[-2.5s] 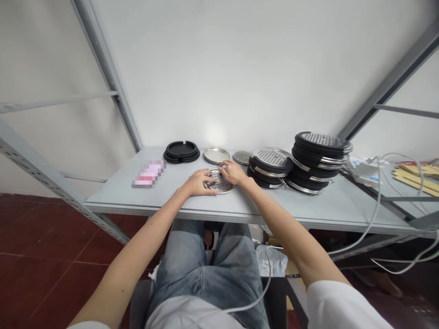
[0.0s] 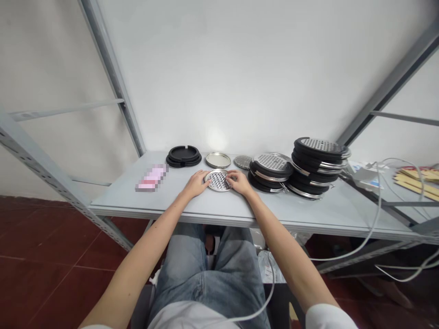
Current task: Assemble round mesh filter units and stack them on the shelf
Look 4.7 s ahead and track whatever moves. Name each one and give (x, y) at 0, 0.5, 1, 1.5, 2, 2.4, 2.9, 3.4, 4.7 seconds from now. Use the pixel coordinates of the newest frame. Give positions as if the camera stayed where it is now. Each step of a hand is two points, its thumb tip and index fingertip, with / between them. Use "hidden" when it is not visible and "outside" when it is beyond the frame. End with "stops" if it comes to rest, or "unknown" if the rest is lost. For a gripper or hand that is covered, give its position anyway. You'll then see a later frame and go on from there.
left hand: (211, 180)/(212, 173) (216, 189)/(213, 174) (217, 190)/(216, 172) stops

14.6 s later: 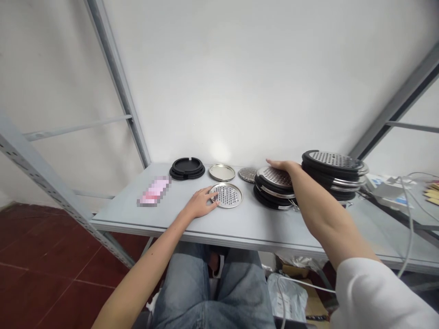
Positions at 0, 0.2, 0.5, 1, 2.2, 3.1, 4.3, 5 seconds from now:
perforated round metal lid: hidden hidden hidden (274, 167) (219, 172) (222, 181) (226, 189) (228, 186)
left hand: (218, 203)/(219, 193) (218, 203)/(219, 193) (218, 203)/(218, 193) (218, 203)/(218, 190) (212, 195)/(203, 175) (213, 196)/(202, 172) (192, 184)/(184, 178) (221, 202)/(215, 178)

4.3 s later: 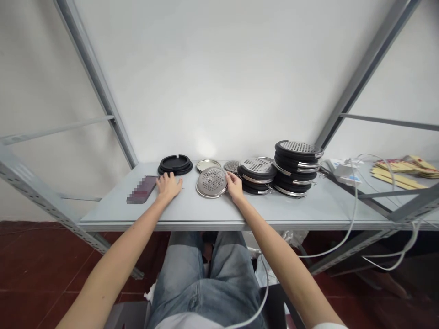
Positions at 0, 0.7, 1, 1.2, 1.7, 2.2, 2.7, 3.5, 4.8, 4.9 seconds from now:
left hand: (180, 179)/(172, 174) (208, 193)/(201, 172) (210, 194)/(199, 170) (208, 193)/(197, 169) (206, 190)/(196, 171) (201, 183)/(196, 172) (199, 182)/(196, 172) (206, 192)/(202, 178) (208, 198)/(205, 179) (208, 199)/(205, 180)
right hand: (226, 174)/(224, 172) (228, 172)/(225, 170) (229, 172)/(226, 170) (227, 173)/(226, 171) (226, 175)/(223, 174) (224, 175)/(219, 177) (222, 176)/(220, 172) (225, 177)/(223, 176) (220, 182)/(222, 177) (220, 182)/(222, 177)

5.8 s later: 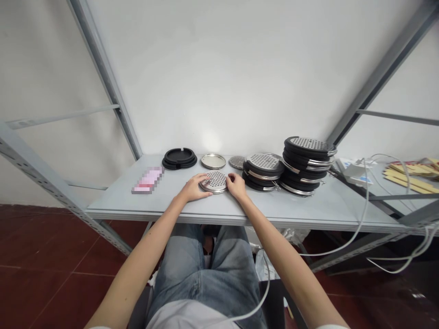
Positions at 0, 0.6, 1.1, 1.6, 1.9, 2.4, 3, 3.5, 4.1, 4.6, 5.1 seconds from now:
round metal tray with perforated insert: (215, 186) (216, 186) (215, 186) (215, 185) (215, 186) (214, 185) (214, 181) stops
left hand: (212, 194)/(211, 179) (211, 188)/(210, 179) (212, 190)/(211, 180) (212, 190)/(211, 180) (212, 190)/(211, 180) (213, 193)/(211, 179) (210, 183)/(208, 175) (204, 176)/(203, 172) (207, 181)/(207, 171) (205, 180)/(208, 173) (207, 181)/(209, 175)
right hand: (227, 177)/(227, 175) (228, 178)/(227, 174) (228, 179)/(223, 176) (228, 180)/(223, 177) (227, 180)/(222, 177) (227, 180)/(222, 177) (230, 176)/(223, 173) (221, 178)/(223, 171) (220, 179)/(223, 176) stops

